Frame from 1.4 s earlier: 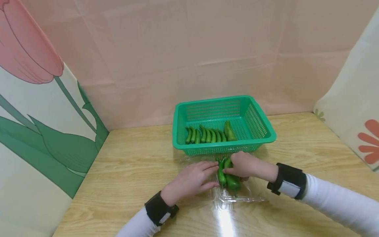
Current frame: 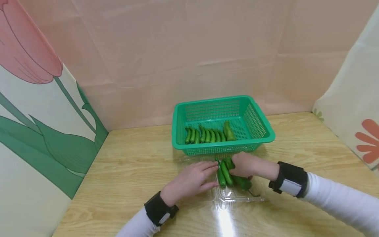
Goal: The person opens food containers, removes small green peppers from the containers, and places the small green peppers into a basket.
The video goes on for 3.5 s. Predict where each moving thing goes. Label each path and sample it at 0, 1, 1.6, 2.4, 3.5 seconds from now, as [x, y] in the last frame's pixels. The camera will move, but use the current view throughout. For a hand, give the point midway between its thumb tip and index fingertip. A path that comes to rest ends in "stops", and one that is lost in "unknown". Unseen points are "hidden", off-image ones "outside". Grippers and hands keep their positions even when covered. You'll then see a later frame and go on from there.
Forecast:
large thick green pepper: [238, 177] [239, 175] [243, 168] [245, 152] hidden
right hand: [243, 171] [244, 169] [244, 159] [246, 141] unknown

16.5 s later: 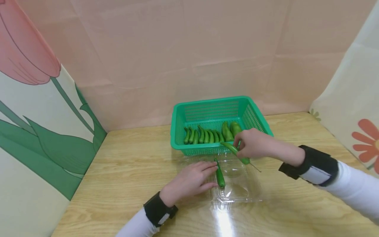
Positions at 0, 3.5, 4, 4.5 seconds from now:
slender light green pepper: [237, 153] hidden hidden [247, 134]

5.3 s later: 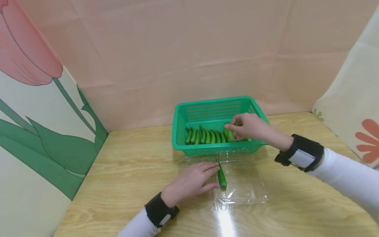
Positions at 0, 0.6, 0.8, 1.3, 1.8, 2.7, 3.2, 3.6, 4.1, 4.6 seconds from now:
slender dark green pepper: [221, 176] [221, 176] [221, 176] [221, 176] [221, 176] [221, 178] [221, 178] [226, 174] [234, 166] [237, 141]
right hand: [238, 130] [236, 155] [234, 163] [233, 169] [232, 170] [231, 174] [231, 172] [233, 166] [237, 158] [243, 134]

